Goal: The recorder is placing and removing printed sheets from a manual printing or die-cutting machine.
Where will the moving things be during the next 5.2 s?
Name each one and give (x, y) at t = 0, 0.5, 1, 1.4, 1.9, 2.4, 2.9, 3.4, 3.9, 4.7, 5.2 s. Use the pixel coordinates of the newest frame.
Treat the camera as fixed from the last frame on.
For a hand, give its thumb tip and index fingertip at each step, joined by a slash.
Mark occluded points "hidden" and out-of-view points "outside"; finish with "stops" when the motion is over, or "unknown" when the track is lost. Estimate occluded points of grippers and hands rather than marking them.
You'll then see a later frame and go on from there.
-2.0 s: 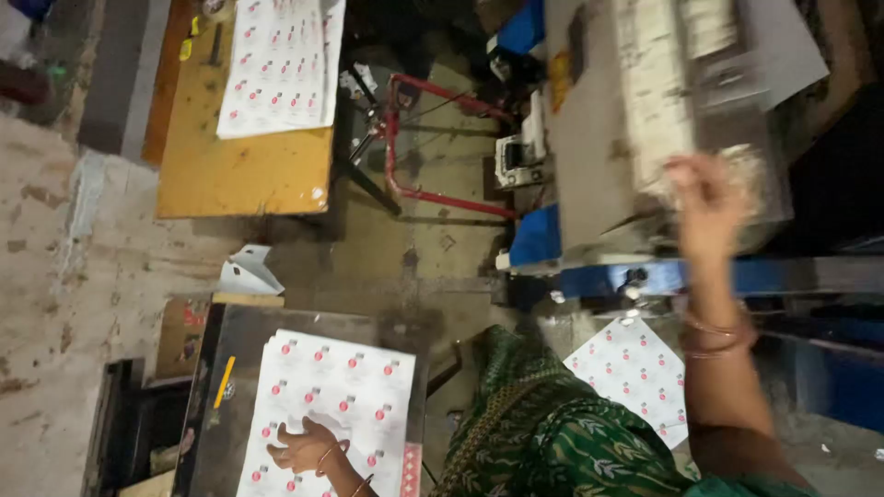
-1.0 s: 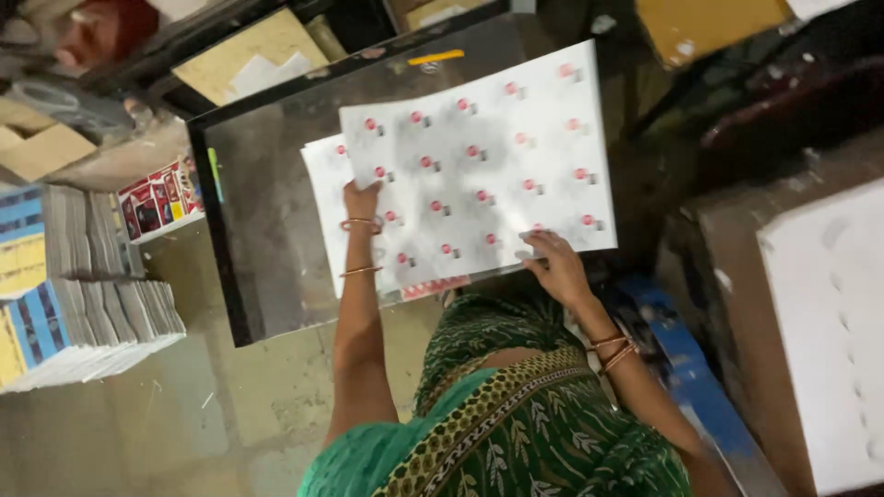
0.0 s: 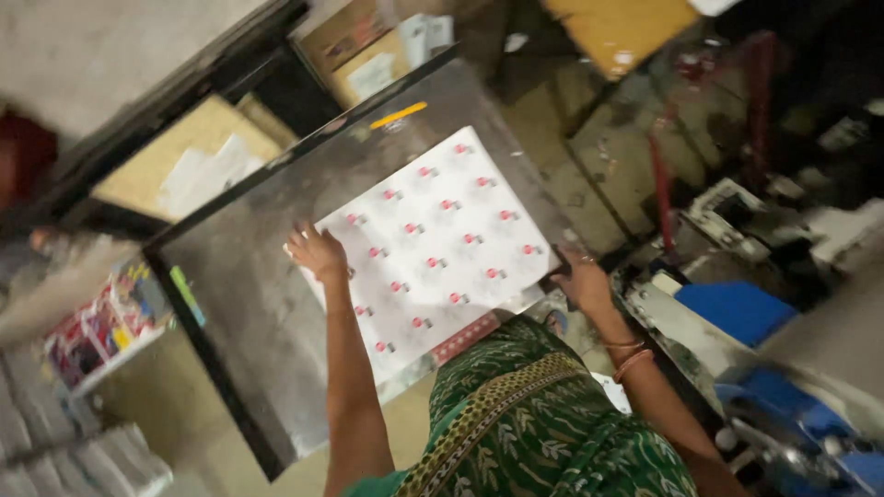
white sheet with red logos: (425, 254) (395, 246) (395, 246) (395, 246) hidden hidden hidden hidden hidden hidden hidden
white sheet with red logos: hidden outside outside (642, 228) (425, 252) (439, 255) (448, 243) (448, 243) (448, 243) hidden hidden
white sheet with red logos: hidden hidden hidden outside hidden hidden hidden outside (500, 195) (451, 256) (434, 251)
left hand: (326, 230)/(309, 221) (500, 201)/(496, 182) (530, 228)/(527, 207) (491, 230)/(489, 238) (306, 279)/(277, 275) (323, 236)/(306, 231) (524, 206)/(523, 189) (554, 226)/(551, 206) (384, 238)/(375, 234) (328, 245)/(327, 232) (524, 235)/(522, 214)
right hand: (554, 280)/(562, 245) outside outside (533, 297)/(528, 254) (517, 292)/(512, 237) (555, 278)/(561, 235) outside (826, 201)/outside (561, 262)/(558, 240) (570, 281)/(575, 239) (656, 288)/(653, 284)

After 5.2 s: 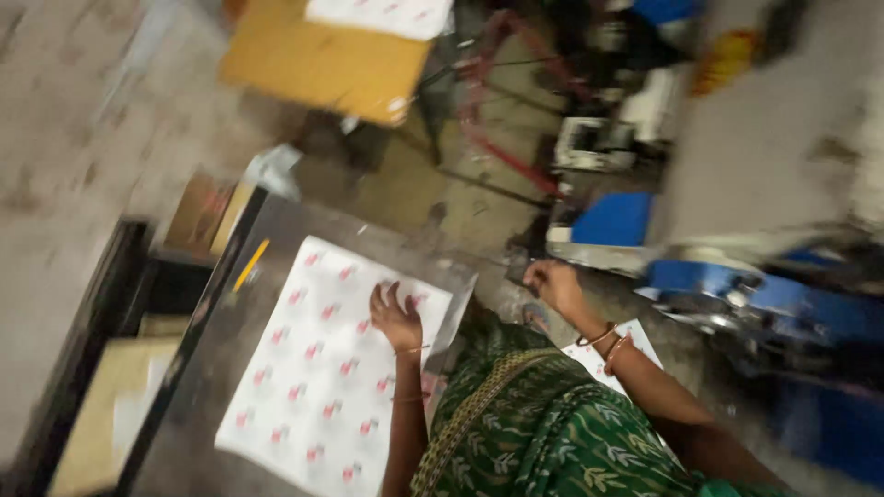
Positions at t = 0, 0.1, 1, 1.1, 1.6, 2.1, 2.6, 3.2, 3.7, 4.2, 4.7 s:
white sheet with red logos: hidden hidden (486, 201) (432, 236) (346, 361) (353, 355) (361, 343) (361, 343) (361, 343) hidden hidden
white sheet with red logos: hidden hidden (626, 83) (626, 83) hidden hidden hidden (653, 84) (367, 310) (368, 354) (357, 331)
left hand: (408, 299)/(394, 284) (408, 284)/(393, 272) (423, 281)/(411, 284) (366, 324)/(360, 312) (263, 433)/(233, 447) (264, 390)/(240, 390) (420, 272)/(405, 260) (489, 235)/(476, 219) (302, 385)/(293, 389) (284, 398)/(272, 393) (329, 336)/(310, 336)
right hand: (533, 280)/(529, 277) (642, 222)/(637, 223) (453, 326)/(433, 295) (444, 326)/(425, 307) (454, 324)/(434, 282) (476, 309)/(464, 273) (664, 200)/(651, 211) (548, 183)/(569, 145) (461, 304)/(450, 289) (497, 307)/(474, 265) (507, 295)/(501, 283)

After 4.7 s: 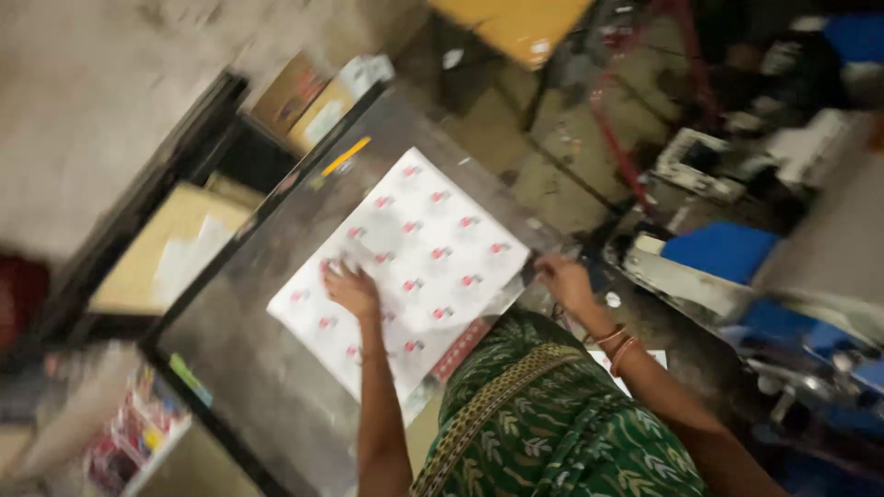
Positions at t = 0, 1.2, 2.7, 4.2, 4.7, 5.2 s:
white sheet with red logos: hidden (649, 166) (616, 279) hidden hidden hidden
white sheet with red logos: hidden (857, 39) hidden (428, 298) (436, 295) (433, 282)
left hand: (357, 264)/(340, 258) (498, 241)/(496, 232) (447, 247)/(438, 232) (331, 350)/(312, 358) (316, 317)/(315, 303) (514, 253)/(504, 236)
right hand: (541, 278)/(538, 264) (524, 267)/(516, 241) outside/(822, 351) (525, 307)/(515, 280) (556, 288)/(551, 249) (659, 271)/(654, 264)

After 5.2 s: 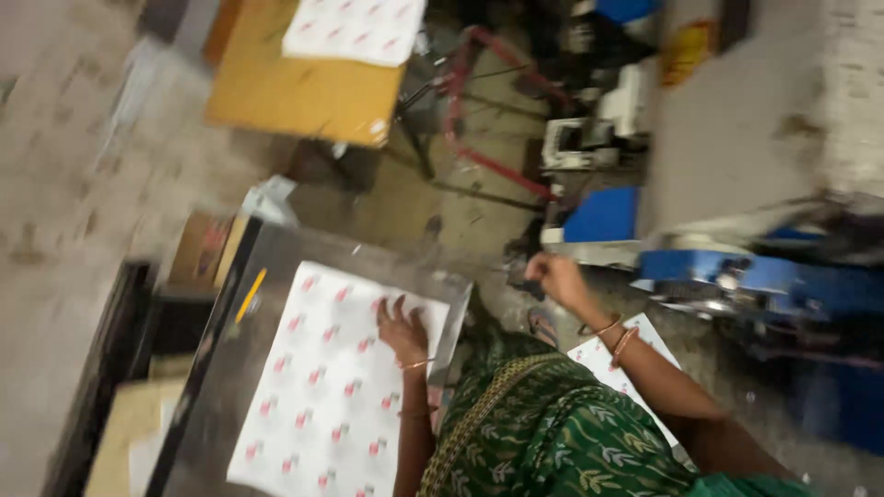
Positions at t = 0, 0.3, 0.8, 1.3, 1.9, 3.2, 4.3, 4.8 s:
white sheet with red logos: hidden outside (609, 146) (340, 390) (356, 376) (344, 382) hidden hidden
white sheet with red logos: hidden hidden hidden hidden hidden (642, 128) (378, 357) (351, 360)
left hand: (416, 310)/(402, 299) (395, 289)/(381, 276) (467, 287)/(448, 266) (298, 459)/(287, 471) (269, 431)/(266, 422) (467, 283)/(448, 266) (276, 427)/(268, 418) (370, 325)/(350, 322)
right hand: (539, 276)/(532, 272) (818, 120)/(861, 104) (531, 195)/(528, 190) (439, 364)/(419, 351) (466, 319)/(448, 287) (581, 161)/(585, 164) (470, 315)/(455, 280) (501, 299)/(503, 288)

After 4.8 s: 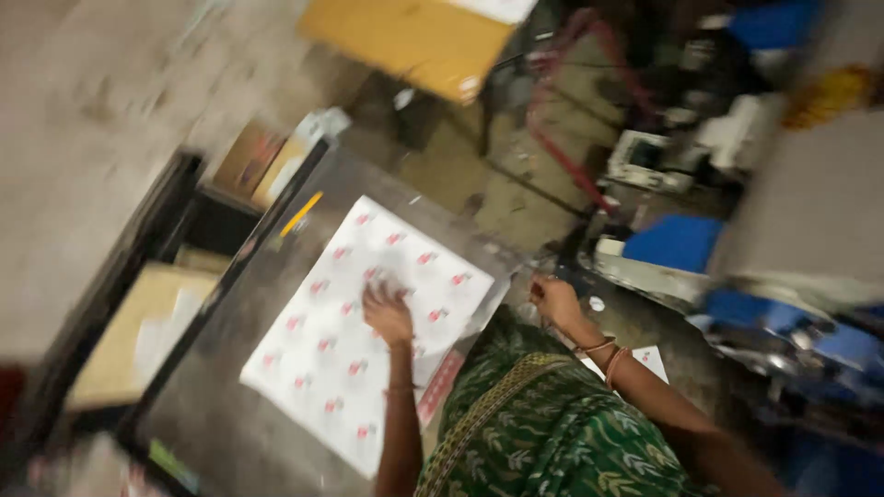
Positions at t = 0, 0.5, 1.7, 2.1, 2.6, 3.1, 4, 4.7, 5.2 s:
white sheet with red logos: hidden outside (380, 335) (397, 324) (372, 316) (372, 316) hidden hidden hidden
white sheet with red logos: hidden hidden hidden hidden hidden outside (389, 326) (394, 330) (370, 325)
left hand: (396, 288)/(378, 281) (459, 242)/(449, 223) (289, 385)/(257, 405) (291, 353)/(286, 341) (458, 272)/(448, 254) (475, 251)/(466, 232) (318, 388)/(307, 394) (289, 356)/(266, 355) (456, 254)/(447, 240)
right hand: (530, 298)/(534, 288) outside (492, 306)/(476, 268) (508, 301)/(501, 266) (610, 250)/(603, 252) outside (477, 306)/(464, 303) (516, 290)/(504, 271) (745, 214)/(739, 220)

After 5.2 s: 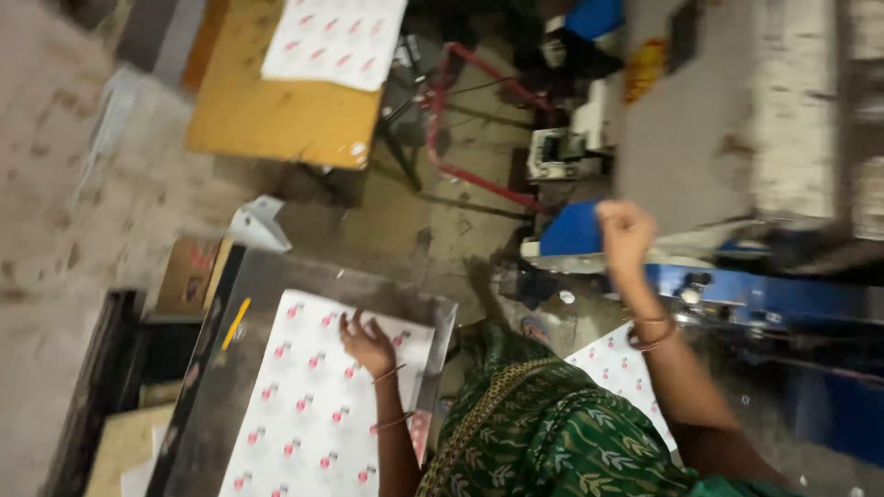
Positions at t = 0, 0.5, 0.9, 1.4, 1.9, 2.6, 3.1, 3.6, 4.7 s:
white sheet with red logos: hidden (703, 33) (408, 255) (296, 436) (299, 435) (351, 381) (351, 381) (351, 381) hidden
white sheet with red logos: hidden hidden (556, 93) (556, 93) (556, 93) (556, 93) (561, 151) (337, 366) (333, 398)
left hand: (371, 320)/(358, 310) (406, 298)/(391, 286) (363, 333)/(363, 343) (269, 491)/outside (248, 467)/(238, 461) (380, 301)/(367, 290) (453, 271)/(440, 257) (274, 447)/(272, 444) (350, 348)/(331, 339)
right hand: (605, 208)/(604, 214) (673, 124)/(696, 109) (422, 364)/(403, 347) (425, 374)/(389, 348) (443, 339)/(419, 308) (787, 160)/(782, 187) (498, 227)/(513, 196) (421, 353)/(409, 341) (495, 297)/(494, 297)

